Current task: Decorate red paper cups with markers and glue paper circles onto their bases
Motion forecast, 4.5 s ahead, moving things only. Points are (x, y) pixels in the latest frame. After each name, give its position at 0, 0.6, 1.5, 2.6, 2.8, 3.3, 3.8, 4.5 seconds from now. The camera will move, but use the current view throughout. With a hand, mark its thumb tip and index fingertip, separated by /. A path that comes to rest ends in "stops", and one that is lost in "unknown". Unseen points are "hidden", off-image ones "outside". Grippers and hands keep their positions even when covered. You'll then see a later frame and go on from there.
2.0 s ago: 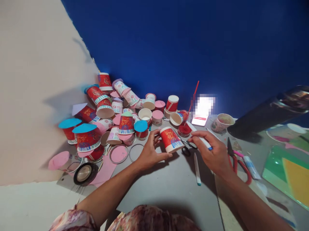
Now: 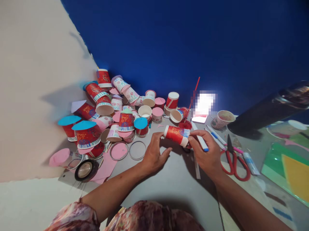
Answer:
red paper cup with marker stripes: (177, 135) (181, 141) (175, 150) (165, 140) stops
white marker with blue end: (200, 137) (204, 136) (197, 136) (190, 151) stops
left hand: (170, 149)/(166, 135) (170, 146)/(167, 146) (179, 173)/(175, 133) (172, 154)/(165, 127) (171, 154)/(166, 128) stops
right hand: (190, 136)/(190, 136) (195, 133)/(193, 131) (187, 137)/(187, 135) (182, 149)/(181, 149) (181, 150)/(180, 150) (180, 150)/(178, 150) stops

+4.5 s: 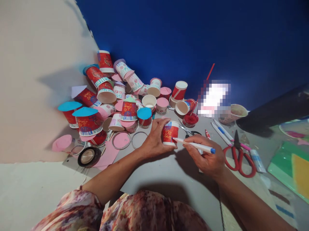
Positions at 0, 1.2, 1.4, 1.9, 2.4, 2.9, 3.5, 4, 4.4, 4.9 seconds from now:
right hand: (186, 144)/(183, 144) (191, 140)/(188, 142) (190, 141)/(187, 143) (189, 143)/(187, 146) (184, 146)/(182, 147) (190, 143)/(188, 146) (185, 145)/(183, 147) (191, 141)/(188, 145) (188, 143)/(185, 146) (188, 144)/(185, 148)

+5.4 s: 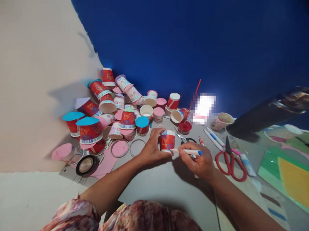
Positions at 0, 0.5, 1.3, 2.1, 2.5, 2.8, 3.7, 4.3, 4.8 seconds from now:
red paper cup with marker stripes: (168, 141) (168, 140) (169, 143) (168, 142) (168, 141) (167, 145) (177, 163) (182, 151) (178, 145)
white marker with blue end: (187, 151) (199, 141) (209, 150) (202, 143) (211, 143) (206, 150) (201, 158) (203, 165) (204, 157)
left hand: (172, 154)/(167, 131) (173, 153)/(166, 128) (171, 154)/(170, 131) (170, 151)/(164, 127) (165, 142)/(164, 127) (158, 136)/(173, 134) (168, 153)/(181, 141) (184, 164)/(179, 138) (175, 158)/(172, 133)
right hand: (181, 149)/(179, 153) (192, 138)/(188, 135) (204, 143)/(199, 137) (196, 145)/(192, 140) (204, 144)/(199, 139) (199, 149)/(194, 144) (191, 159)/(187, 156) (196, 160)/(192, 157) (191, 157)/(191, 156)

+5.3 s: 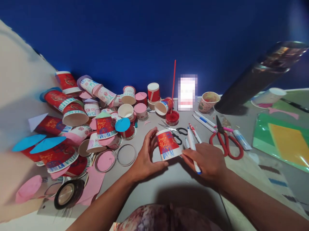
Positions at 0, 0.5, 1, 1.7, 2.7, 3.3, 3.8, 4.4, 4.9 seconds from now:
red paper cup with marker stripes: (168, 145) (160, 142) (148, 132) (154, 136) (165, 155) (166, 156) (168, 154) (170, 152) (171, 152)
white marker with blue end: (194, 152) (189, 148) (171, 148) (157, 161) stops
white marker with teal end: (188, 145) hidden hidden (189, 150) (198, 171) (198, 172) (203, 169) (211, 165) (213, 159)
left hand: (170, 164)/(158, 131) (157, 154)/(155, 129) (152, 143)/(138, 123) (156, 147)/(144, 124) (163, 171)/(167, 138) (163, 173)/(169, 140) (163, 170)/(169, 140) (165, 168)/(166, 138) (168, 169)/(165, 138)
right hand: (183, 153)/(183, 153) (182, 151)/(178, 148) (179, 153)/(166, 145) (189, 150)/(180, 144) (186, 169)/(183, 169) (186, 172)/(182, 174) (191, 169)/(187, 173) (198, 164)/(194, 169) (201, 156)/(198, 162)

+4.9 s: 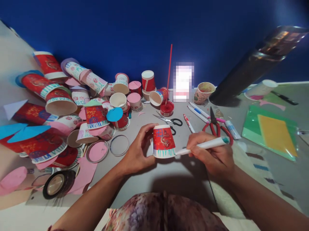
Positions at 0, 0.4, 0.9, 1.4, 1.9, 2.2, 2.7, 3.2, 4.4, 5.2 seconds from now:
red paper cup with marker stripes: (164, 141) (164, 138) (164, 146) (157, 142) (159, 143) (160, 143) (163, 142) (163, 140) (161, 143) (163, 143)
white marker with teal end: (204, 146) (196, 134) (179, 137) (196, 161) (193, 159) (194, 158) (201, 153) (211, 143) (195, 156) (196, 156)
left hand: (160, 158)/(157, 128) (163, 159)/(154, 126) (165, 170)/(161, 127) (156, 157)/(158, 127) (155, 158)/(159, 128) (156, 158)/(159, 128) (162, 159)/(156, 128) (164, 160)/(155, 129) (163, 160)/(162, 129) (162, 158)/(161, 128)
right hand: (192, 144)/(189, 150) (183, 149)/(181, 127) (171, 165)/(169, 127) (183, 163)/(173, 157) (180, 159)/(174, 161) (183, 156)/(176, 160) (188, 153)/(182, 157) (198, 144)/(190, 144) (182, 157)/(176, 157) (184, 154)/(180, 158)

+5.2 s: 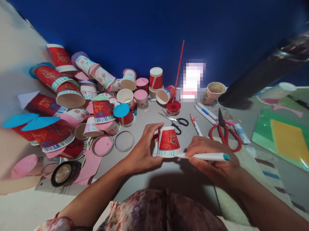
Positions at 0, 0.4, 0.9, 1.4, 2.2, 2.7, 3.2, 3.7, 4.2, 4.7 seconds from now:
red paper cup with marker stripes: (168, 142) (168, 141) (170, 141) (171, 139) (171, 139) (171, 140) (171, 142) (169, 145) (167, 145) (165, 148)
white marker with teal end: (204, 157) (208, 153) (214, 149) (220, 146) (228, 139) (218, 146) (214, 147) (210, 153) (205, 156) (199, 160)
left hand: (166, 156)/(167, 126) (162, 157)/(166, 128) (167, 160)/(163, 128) (168, 159)/(163, 128) (167, 159)/(162, 127) (167, 159)/(164, 128) (163, 159)/(166, 129) (164, 160)/(169, 130) (175, 167)/(169, 127) (175, 166)/(170, 132)
right hand: (191, 154)/(186, 158) (195, 152)/(191, 156) (201, 148)/(197, 151) (207, 147)/(201, 148) (215, 140)/(210, 140) (206, 145)/(201, 150) (201, 148)/(197, 149) (196, 152)/(192, 157) (194, 156)/(187, 156) (187, 160)/(182, 161)

